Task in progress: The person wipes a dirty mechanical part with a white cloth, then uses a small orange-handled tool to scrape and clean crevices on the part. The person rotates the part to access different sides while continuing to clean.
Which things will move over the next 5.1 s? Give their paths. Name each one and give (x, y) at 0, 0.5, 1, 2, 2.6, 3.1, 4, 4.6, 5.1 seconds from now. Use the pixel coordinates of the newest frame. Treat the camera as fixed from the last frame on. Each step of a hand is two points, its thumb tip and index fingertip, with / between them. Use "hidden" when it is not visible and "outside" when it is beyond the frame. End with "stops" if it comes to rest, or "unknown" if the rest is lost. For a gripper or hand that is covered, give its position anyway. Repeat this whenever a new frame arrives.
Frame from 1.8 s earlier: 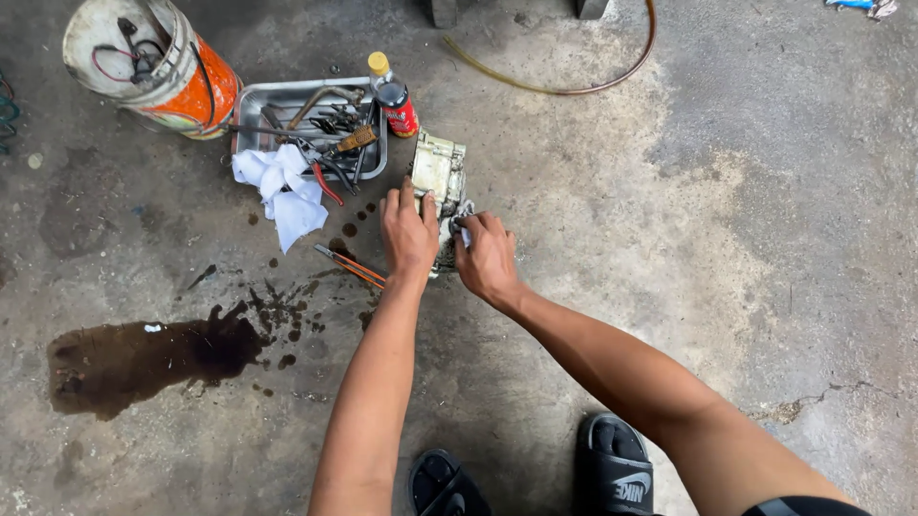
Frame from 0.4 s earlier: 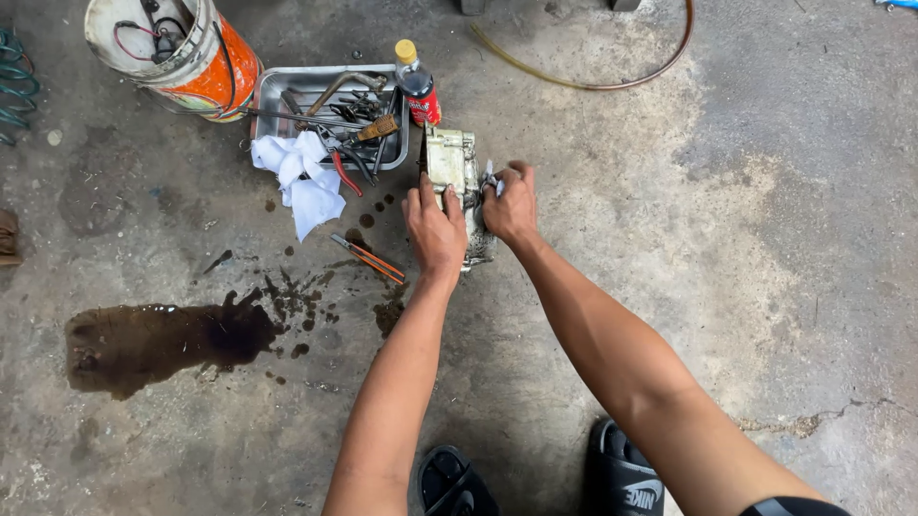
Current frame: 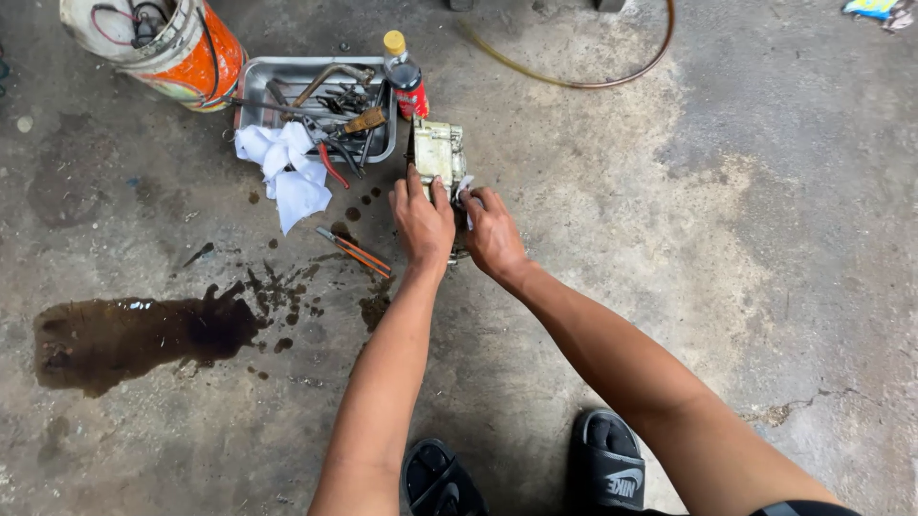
dirty metal engine cover: (442, 186) (443, 188) (441, 183) (444, 184) (442, 184) (445, 191) (449, 200) (438, 209) (439, 199)
small soiled white cloth: (466, 198) (470, 169) (468, 164) (467, 154) (474, 197) (502, 206) (453, 171) (413, 215) (412, 224)
left hand: (433, 179)/(409, 165) (431, 178)/(408, 165) (431, 175)/(409, 163) (435, 176)/(412, 164) (432, 176)/(409, 164) (435, 183)/(424, 153) (437, 181)/(441, 167) (402, 186)/(400, 224) (426, 222)/(419, 221)
right hand: (471, 222)/(462, 195) (471, 193)/(466, 183) (464, 178)/(462, 168) (460, 159)/(456, 152) (472, 204)/(466, 196) (511, 179)/(505, 192) (450, 193)/(443, 181) (436, 189)/(440, 185) (475, 178)/(473, 180)

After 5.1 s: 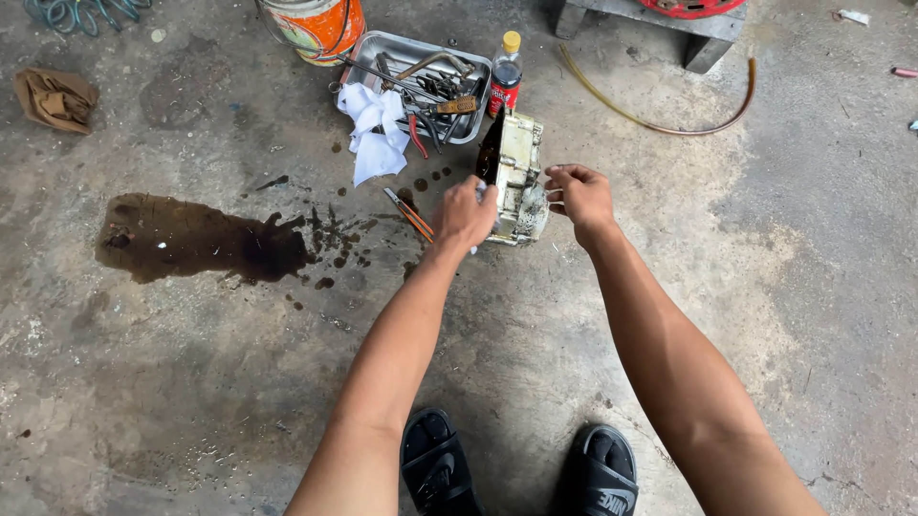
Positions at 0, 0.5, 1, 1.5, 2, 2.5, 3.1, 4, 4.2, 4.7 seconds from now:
dirty metal engine cover: (514, 179) (515, 178) (500, 175) (399, 201) (323, 248) (333, 245) (332, 250) (349, 245) (342, 242) (338, 239)
small soiled white cloth: (483, 195) (469, 186) (456, 177) (340, 255) (266, 248) (274, 241) hidden hidden hidden hidden
orange-handled utility knife: (410, 215) (410, 215) (410, 215) (410, 215) (410, 215) (410, 215) (410, 215) (428, 219) (430, 206) (407, 193)
left hand: (498, 194)/(489, 195) (515, 194)/(495, 189) (479, 177)/(464, 194) (344, 190)/(350, 201) (271, 236)/(282, 243) (281, 233)/(286, 240) (286, 231)/(274, 245) (303, 241)/(310, 264) (300, 237)/(305, 259) (283, 241)/(296, 259)
right hand: (550, 170)/(547, 173) (566, 188)/(560, 193) (562, 160)/(562, 168) (435, 128)/(436, 151) (316, 208)/(363, 201) (339, 218)/(384, 206) (382, 191)/(396, 210) (441, 239)/(443, 226) (431, 223)/(429, 203) (417, 199)/(404, 197)

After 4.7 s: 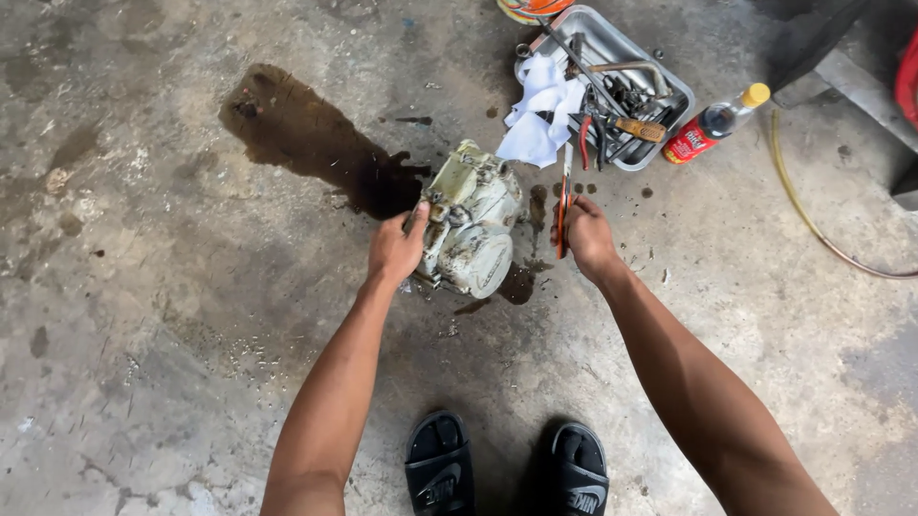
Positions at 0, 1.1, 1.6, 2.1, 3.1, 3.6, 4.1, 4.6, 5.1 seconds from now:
dirty metal engine cover: (470, 221) (482, 183) (487, 182) stops
orange-handled utility knife: (564, 209) (511, 232) (510, 217) (528, 213) (538, 213) (539, 212) (535, 225) stops
left hand: (422, 202)/(417, 219) (462, 175)/(441, 176) (462, 170)/(451, 176) (480, 166)/(446, 187) (471, 160)/(458, 166) stops
right hand: (570, 220)/(557, 210) (515, 243)/(492, 224) (514, 226)/(491, 210) (517, 221)/(495, 204) (522, 217)/(503, 204) (523, 214)/(501, 199) (516, 227)/(498, 216) (518, 217)/(500, 203) (520, 219)/(502, 205)

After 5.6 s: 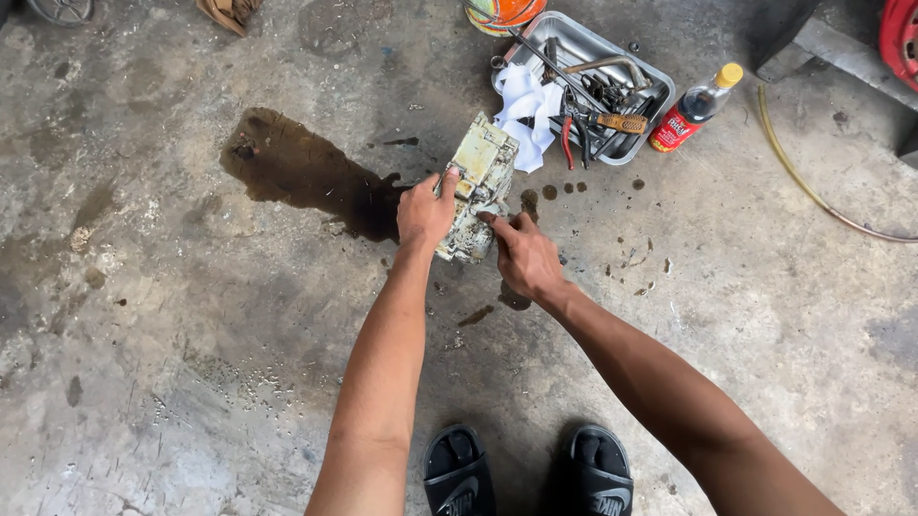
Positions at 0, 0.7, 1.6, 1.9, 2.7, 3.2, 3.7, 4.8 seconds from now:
orange-handled utility knife: (508, 234) (517, 233) (528, 223) (529, 220) (532, 221) (531, 215) (532, 221) (495, 228)
right hand: (500, 235)/(481, 220) (503, 232)/(484, 213) (504, 224)/(492, 220) (509, 220)/(494, 215) (506, 222)/(496, 224) (510, 219)/(499, 217) (500, 216)/(488, 206) (482, 228)/(480, 220)

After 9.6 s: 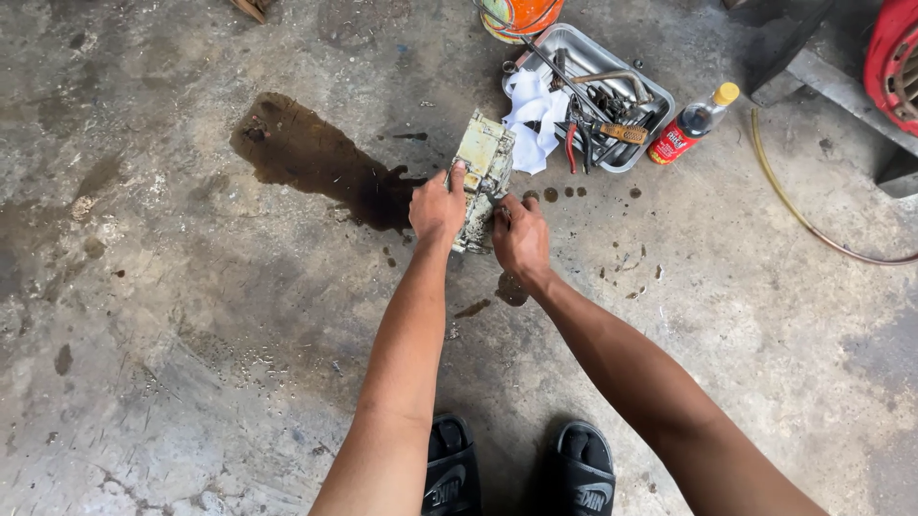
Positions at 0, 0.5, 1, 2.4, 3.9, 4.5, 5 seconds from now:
orange-handled utility knife: (503, 216) (497, 216) (494, 218) (500, 214) (522, 247) (520, 247) (507, 243)
right hand: (494, 214)/(491, 213) (490, 217)/(484, 217) (483, 220)/(483, 222) (491, 214)/(489, 217) (491, 227)/(489, 234) (490, 226)/(486, 230) (482, 232)/(481, 231)

